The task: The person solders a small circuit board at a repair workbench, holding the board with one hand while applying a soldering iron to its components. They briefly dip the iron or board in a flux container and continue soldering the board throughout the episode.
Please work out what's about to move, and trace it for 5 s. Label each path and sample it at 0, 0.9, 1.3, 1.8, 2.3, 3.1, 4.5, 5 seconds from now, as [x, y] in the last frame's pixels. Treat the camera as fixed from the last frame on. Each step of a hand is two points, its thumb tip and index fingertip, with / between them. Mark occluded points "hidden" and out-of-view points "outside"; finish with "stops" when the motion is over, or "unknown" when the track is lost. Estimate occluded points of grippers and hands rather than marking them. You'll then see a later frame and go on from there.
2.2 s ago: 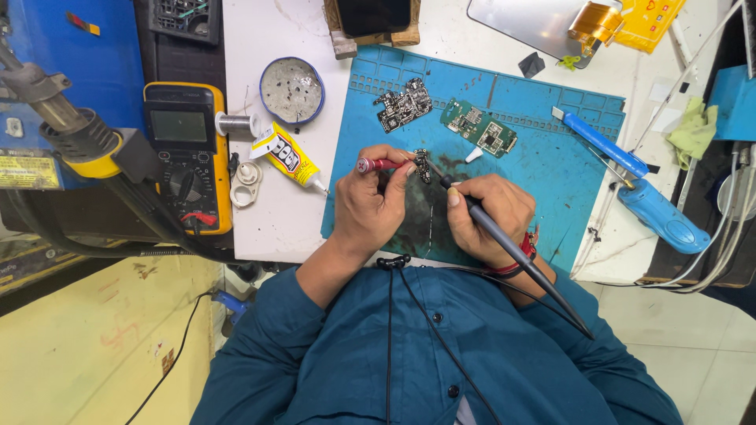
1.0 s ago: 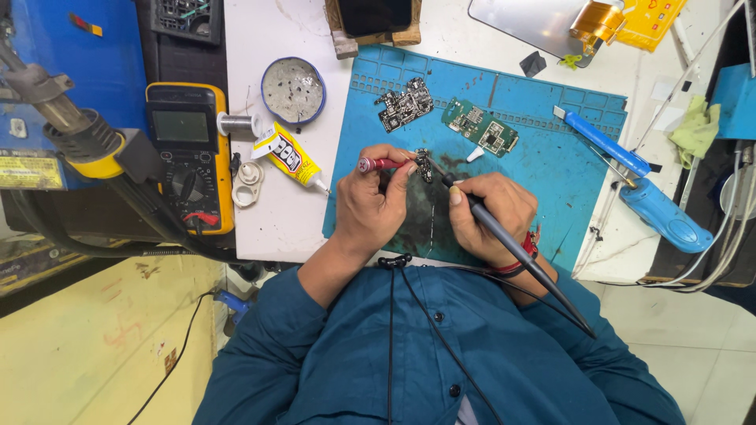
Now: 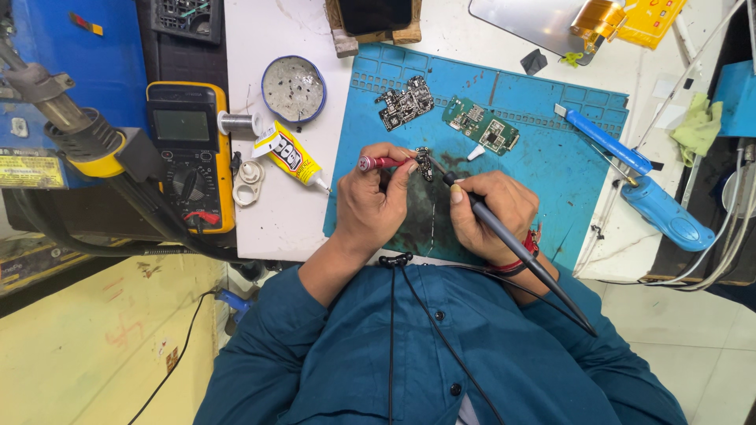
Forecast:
grey soldering iron: [497, 227] [498, 226] [498, 212] [511, 218] [508, 219] [507, 223] [495, 230] [495, 232]
right hand: [454, 185]/[463, 187] [454, 184]/[463, 186] [460, 181]/[479, 173] [465, 184]/[472, 191] [459, 186]/[468, 191] [458, 186]/[467, 191] [453, 192]/[459, 194] [453, 192]/[460, 195]

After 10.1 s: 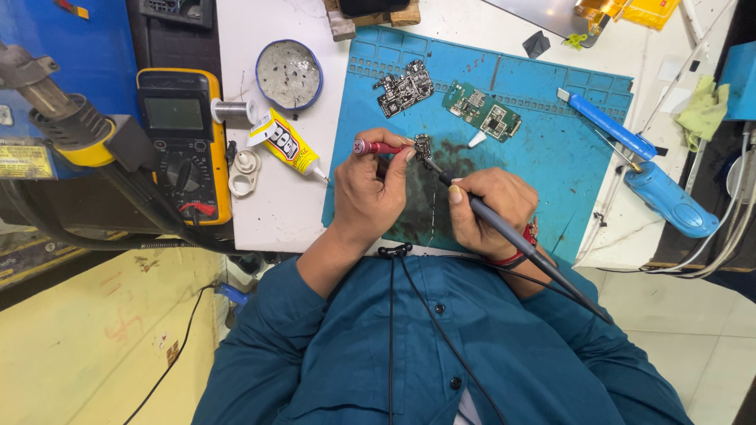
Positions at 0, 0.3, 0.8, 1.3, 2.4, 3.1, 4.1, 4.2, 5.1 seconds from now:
red precision screwdriver: [379, 148] [379, 148] [379, 148] [379, 148] [380, 148] [380, 148] [262, 62] [248, 66] [379, 148]
left hand: [407, 149]/[395, 143] [409, 149]/[395, 143] [408, 149]/[395, 143] [408, 149]/[394, 143] [408, 150]/[395, 143] [408, 150]/[394, 144] [284, 55]/[272, 55] [279, 61]/[268, 62] [408, 151]/[396, 144]

